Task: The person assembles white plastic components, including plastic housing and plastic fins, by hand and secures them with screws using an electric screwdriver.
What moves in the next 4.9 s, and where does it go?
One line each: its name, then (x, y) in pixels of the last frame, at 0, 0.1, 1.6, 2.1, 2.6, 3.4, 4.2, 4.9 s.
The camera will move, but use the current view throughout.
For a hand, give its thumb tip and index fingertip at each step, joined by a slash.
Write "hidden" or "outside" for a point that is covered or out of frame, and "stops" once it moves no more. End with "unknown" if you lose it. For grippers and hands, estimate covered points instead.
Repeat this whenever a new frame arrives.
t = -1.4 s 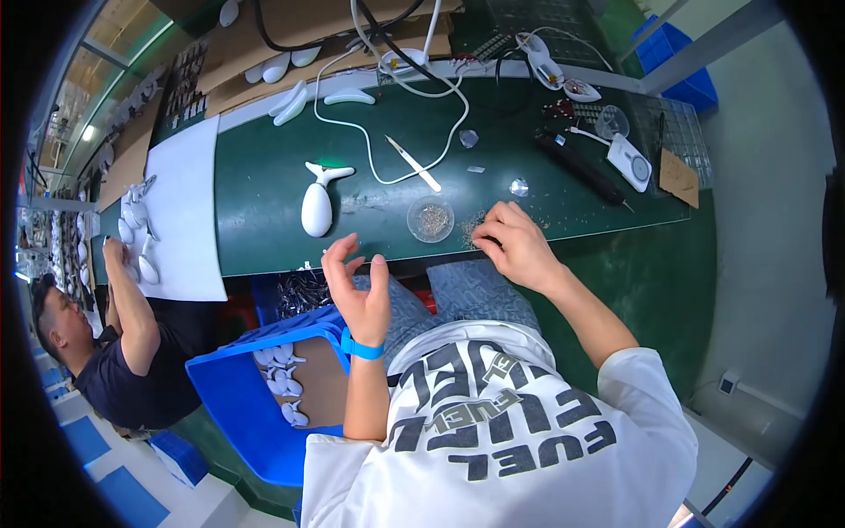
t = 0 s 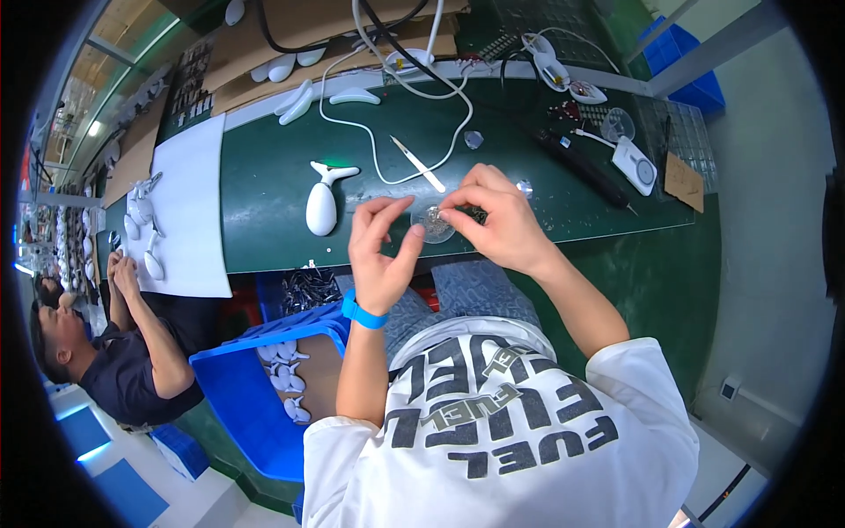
small magnet with tiny screws: (437, 213) (432, 216) (425, 216) (423, 214) (428, 217) (468, 233) (483, 242) (531, 215)
left hand: (418, 230)/(410, 202) (428, 229)/(422, 203) (421, 226)/(419, 217) (417, 224)/(414, 216) (430, 229)/(426, 211) (421, 220)/(419, 210) unknown
right hand: (451, 215)/(451, 205) (443, 218)/(444, 210) (432, 225)/(429, 213) (433, 223)/(434, 215) (437, 218)/(439, 218) (478, 238)/(478, 233) (487, 252)/(491, 252) (537, 226)/(542, 223)

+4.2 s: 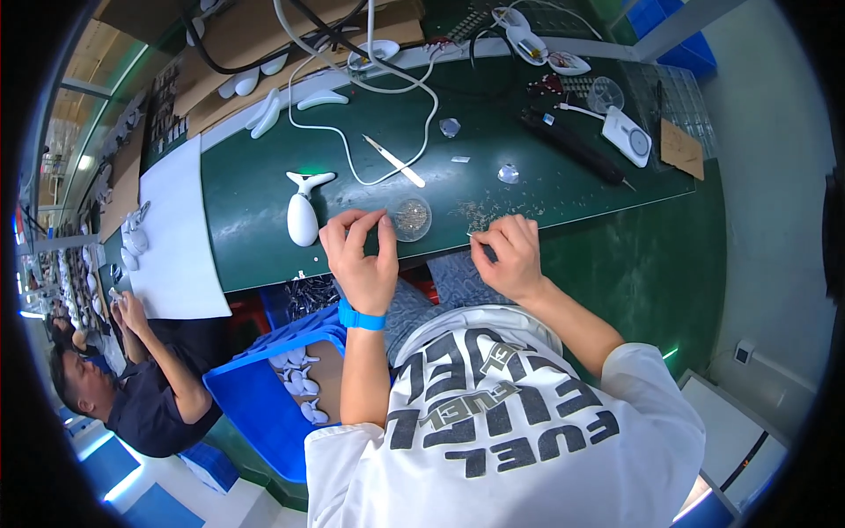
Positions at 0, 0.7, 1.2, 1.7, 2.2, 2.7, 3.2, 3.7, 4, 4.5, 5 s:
small magnet with tiny screws: (471, 234) (521, 200) (527, 171) (518, 175) (406, 213) (408, 209) (402, 213) (402, 213) (404, 216) (474, 190) (443, 177)
right hand: (477, 243)/(480, 243) (528, 210)/(532, 207) (536, 179)/(539, 173) (525, 180)/(529, 174) (417, 218)/(419, 213) (418, 213)/(418, 207) (411, 223)/(409, 209) (414, 225)/(413, 214) (417, 220)/(418, 214) (476, 189)/(480, 185) (450, 182)/(451, 179)

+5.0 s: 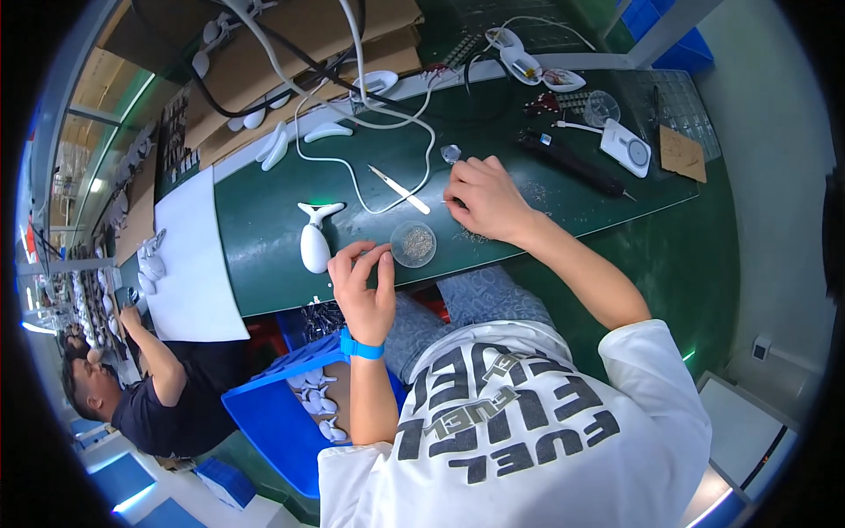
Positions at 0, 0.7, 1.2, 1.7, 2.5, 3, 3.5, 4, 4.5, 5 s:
small magnet with tiny screws: (446, 202) (476, 235) (458, 231) (425, 236) (411, 239) (412, 245) (408, 243) (530, 221) (598, 218) (559, 224)
right hand: (453, 206)/(454, 203) (487, 239)/(489, 237) (469, 234)/(469, 231) (440, 238)/(441, 232) (424, 242)/(422, 237) (420, 256)/(420, 248) (422, 253)/(418, 244) (536, 226)/(537, 222) (602, 220)/(607, 223) (563, 230)/(567, 230)

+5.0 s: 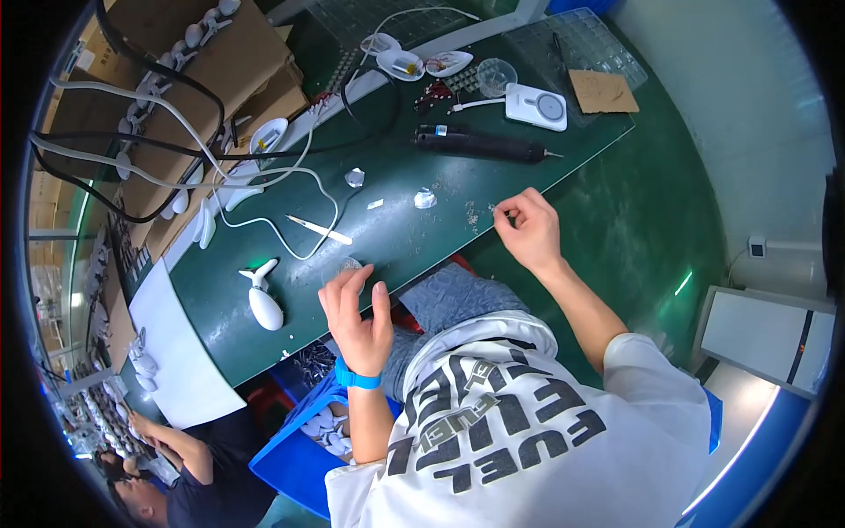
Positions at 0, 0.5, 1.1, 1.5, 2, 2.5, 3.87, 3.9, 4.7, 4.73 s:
small magnet with tiny screws: (492, 209) (462, 223) (390, 250) (346, 276) (347, 271) (342, 276) hidden hidden hidden hidden
shiny silver plastic cap: (425, 199) (425, 199) (425, 199) (425, 199) (425, 199) (425, 199) (425, 199) (424, 199) (398, 189) (396, 186)
left hand: (380, 287)/(369, 271) (376, 288)/(368, 274) (369, 279)/(351, 254) (346, 284)/(340, 275) (346, 281)/(339, 273) (343, 283)/(339, 278) (358, 286)/(348, 273) (357, 284)/(346, 268) (403, 220)/(398, 188) (400, 217)/(394, 185)
right hand: (499, 213)/(504, 212) (473, 224)/(477, 224) (402, 250)/(402, 245) (352, 279)/(350, 273) (356, 273)/(352, 265) (352, 281)/(349, 273) (383, 248)/(384, 241) (397, 235)/(397, 228) (448, 179)/(450, 172) (447, 177)/(449, 171)

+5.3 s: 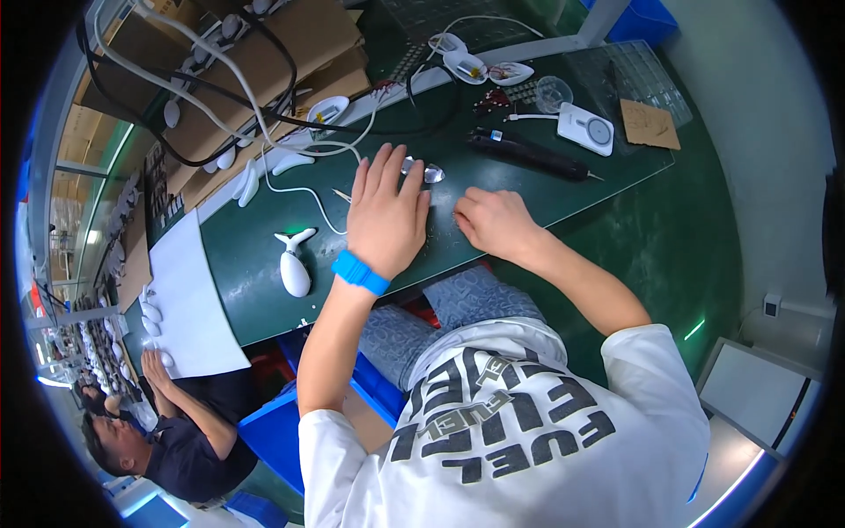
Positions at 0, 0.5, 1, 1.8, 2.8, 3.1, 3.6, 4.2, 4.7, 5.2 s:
small magnet with tiny screws: hidden hidden hidden hidden (376, 255) (383, 255) (542, 190) (515, 203) (487, 213) (393, 245)
left hand: (422, 196)/(417, 166) (356, 258)/(347, 236) (382, 258)/(369, 224) (378, 261)/(374, 252) (366, 266)/(364, 260) (378, 263)/(376, 257) (360, 265)/(356, 256) (356, 274)/(354, 266) (351, 270)/(347, 263) (389, 260)/(377, 233)
right hand: (459, 218)/(464, 215) (441, 223)/(442, 219) (393, 248)/(391, 243) (391, 252)/(387, 247) (391, 258)/(389, 252) (397, 261)/(395, 254) (546, 193)/(549, 191) (521, 204)/(522, 203) (496, 216)/(500, 213) (407, 248)/(403, 242)

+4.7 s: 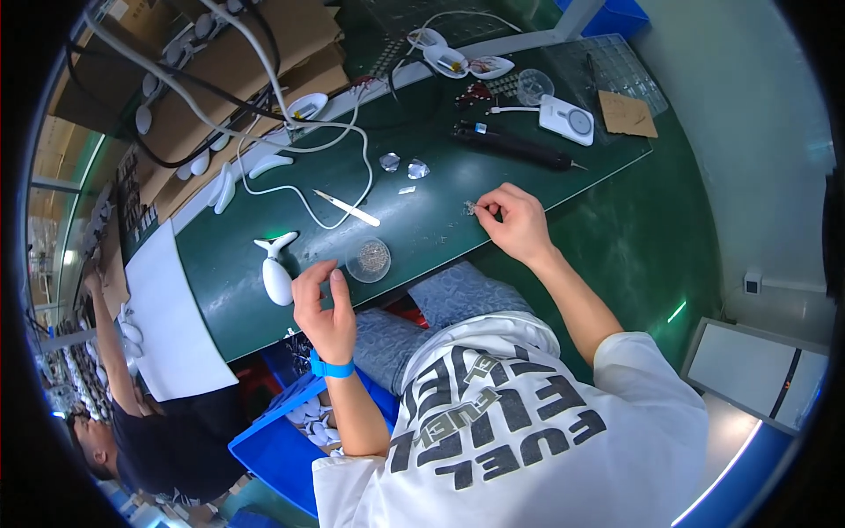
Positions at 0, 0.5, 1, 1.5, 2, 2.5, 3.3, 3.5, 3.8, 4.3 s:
small magnet with tiny screws: (470, 207) (379, 244) (368, 249) (365, 256) (358, 259) (370, 261) (443, 234) (459, 228) (481, 220) (422, 222)
left hand: (335, 275)/(331, 267) (376, 260)/(362, 233) (374, 261)/(367, 248) (363, 262)/(359, 256) (351, 267)/(348, 263) (368, 273)/(364, 264) (355, 268)/(354, 260) (354, 262)/(352, 254) (349, 267)/(346, 256) (344, 270)/(339, 260)
right hand: (480, 210)/(483, 207) (393, 247)/(390, 241) (382, 252)/(376, 248) (376, 260)/(369, 250) (375, 261)/(369, 255) (380, 263)/(379, 256) (484, 184)/(487, 183) (510, 173)/(512, 170) (488, 219)/(492, 219) (427, 226)/(433, 226)

